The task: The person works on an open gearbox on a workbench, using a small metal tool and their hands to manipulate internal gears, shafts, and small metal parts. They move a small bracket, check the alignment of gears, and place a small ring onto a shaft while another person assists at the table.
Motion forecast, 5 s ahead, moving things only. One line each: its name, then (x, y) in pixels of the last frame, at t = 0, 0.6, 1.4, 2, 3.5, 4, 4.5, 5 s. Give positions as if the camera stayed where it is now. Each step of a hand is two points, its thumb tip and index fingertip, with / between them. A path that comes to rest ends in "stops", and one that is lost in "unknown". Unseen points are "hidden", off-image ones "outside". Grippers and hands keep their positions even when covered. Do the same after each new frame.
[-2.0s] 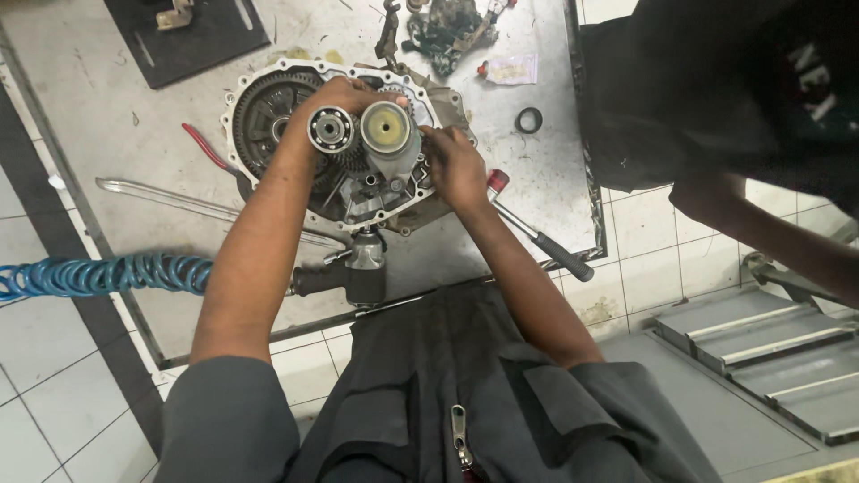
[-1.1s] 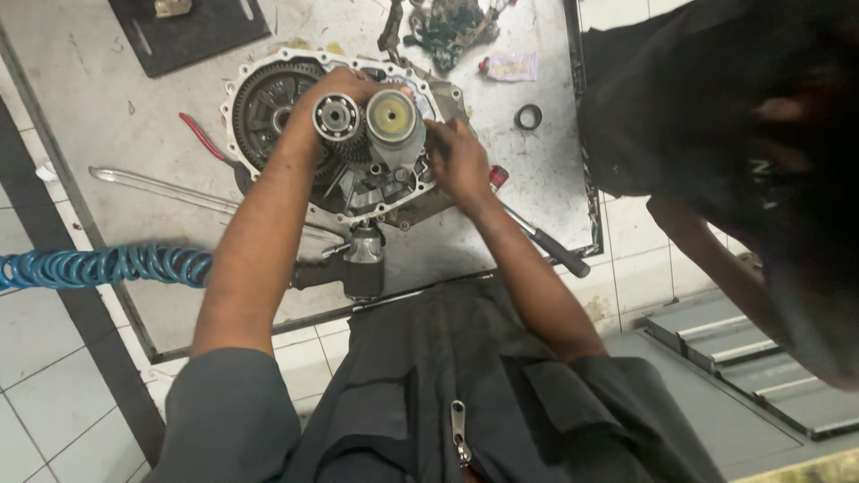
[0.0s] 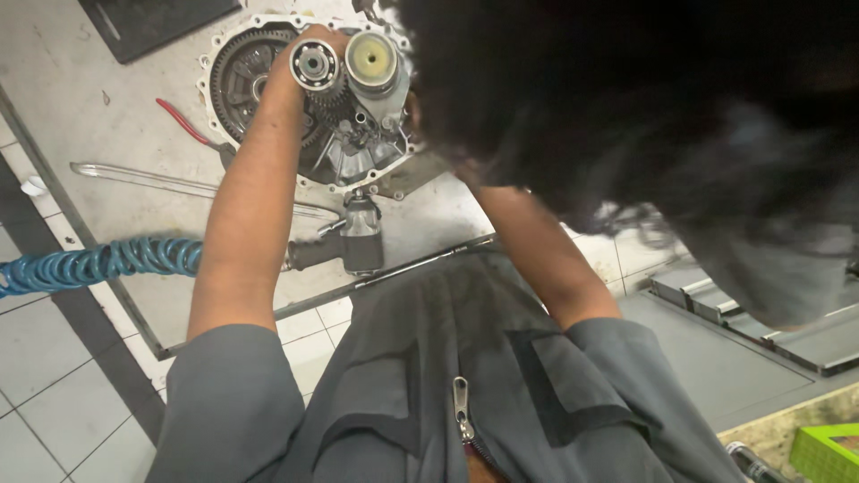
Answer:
small metal bracket: hidden hidden (358, 128) (356, 129) (409, 117) stops
left hand: (344, 65)/(350, 55) (275, 46)/(278, 43) (351, 134)/(372, 142) (355, 138)/(372, 146) (449, 166)/(398, 122) stops
right hand: (427, 92)/(430, 73) (411, 92)/(411, 71) (414, 91)/(415, 72) (412, 96)/(415, 74) (414, 114)/(409, 90) (428, 124)/(413, 90) (424, 109)/(411, 93) (420, 114)/(413, 93)

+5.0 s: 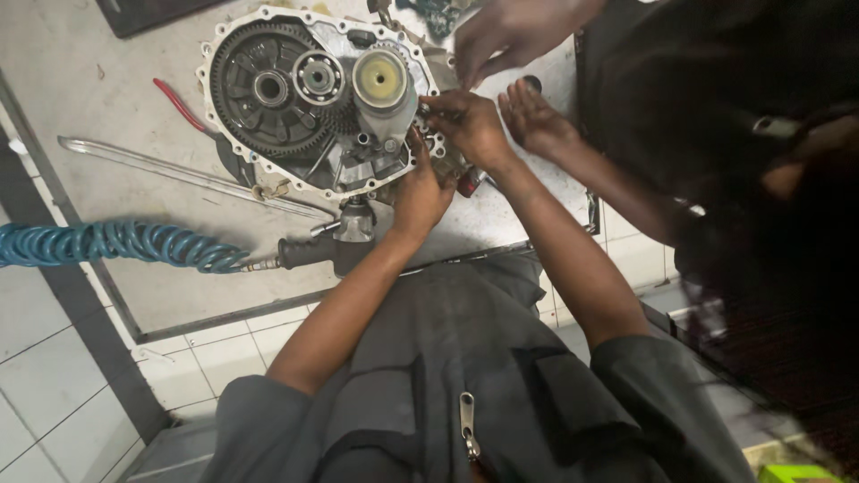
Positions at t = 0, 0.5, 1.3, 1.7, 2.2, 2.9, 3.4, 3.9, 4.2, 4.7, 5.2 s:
left hand: (453, 178)/(405, 129) (452, 178)/(402, 133) (453, 170)/(436, 142) (449, 178)/(425, 122) (449, 173)/(428, 130) (449, 174)/(421, 120) (449, 170)/(420, 117) (449, 170)/(428, 121) (446, 173)/(419, 114) stops
right hand: (430, 122)/(424, 100) (450, 117)/(445, 103) (454, 97)/(456, 76) (459, 99)/(459, 79) (459, 101)/(461, 82) (463, 103)/(463, 93) (464, 99)/(462, 93) (464, 99)/(459, 93) (464, 99)/(461, 101) (460, 94)/(462, 86) (464, 93)/(460, 90)

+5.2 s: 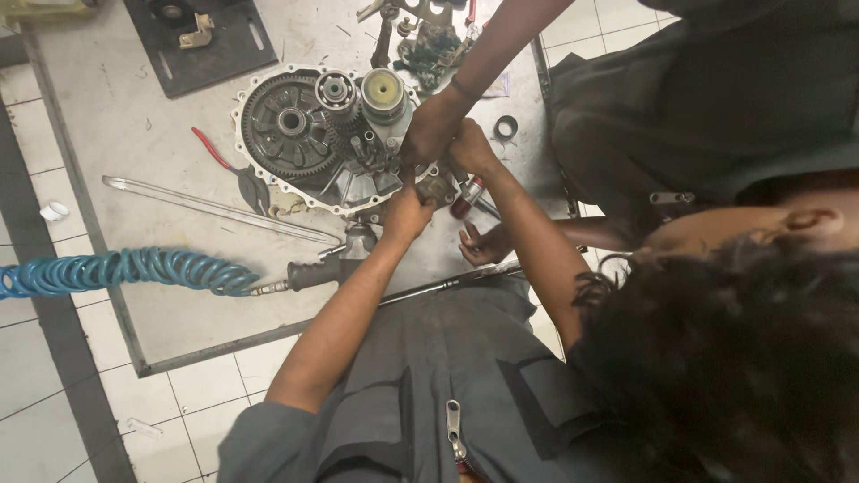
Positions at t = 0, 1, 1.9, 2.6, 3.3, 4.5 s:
right hand: (441, 136)/(439, 136) (439, 140)/(436, 141) (434, 141)/(433, 134) (431, 139)/(430, 127) (430, 141)/(431, 133) (463, 249)/(466, 217)

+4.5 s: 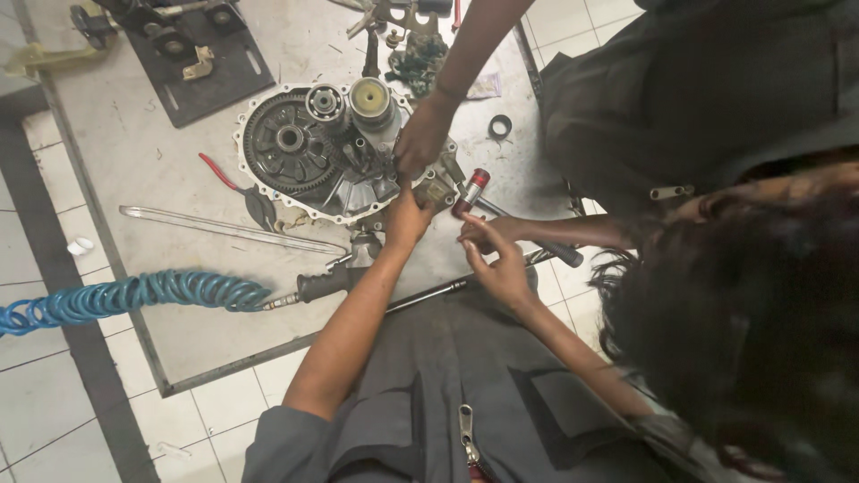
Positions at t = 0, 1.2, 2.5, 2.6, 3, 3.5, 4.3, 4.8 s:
left hand: (430, 203)/(408, 173) (430, 203)/(402, 169) (404, 285)/(399, 261) (405, 283)/(400, 260) (413, 290)/(412, 268) (411, 294)/(412, 270) (400, 286)/(405, 263) (409, 285)/(404, 262)
right hand: (467, 246)/(467, 215) (451, 260)/(445, 229) (450, 263)/(445, 235) (449, 264)/(444, 235) (444, 264)/(441, 236) (442, 266)/(441, 237) (520, 231)/(460, 207) (436, 114)/(441, 72)

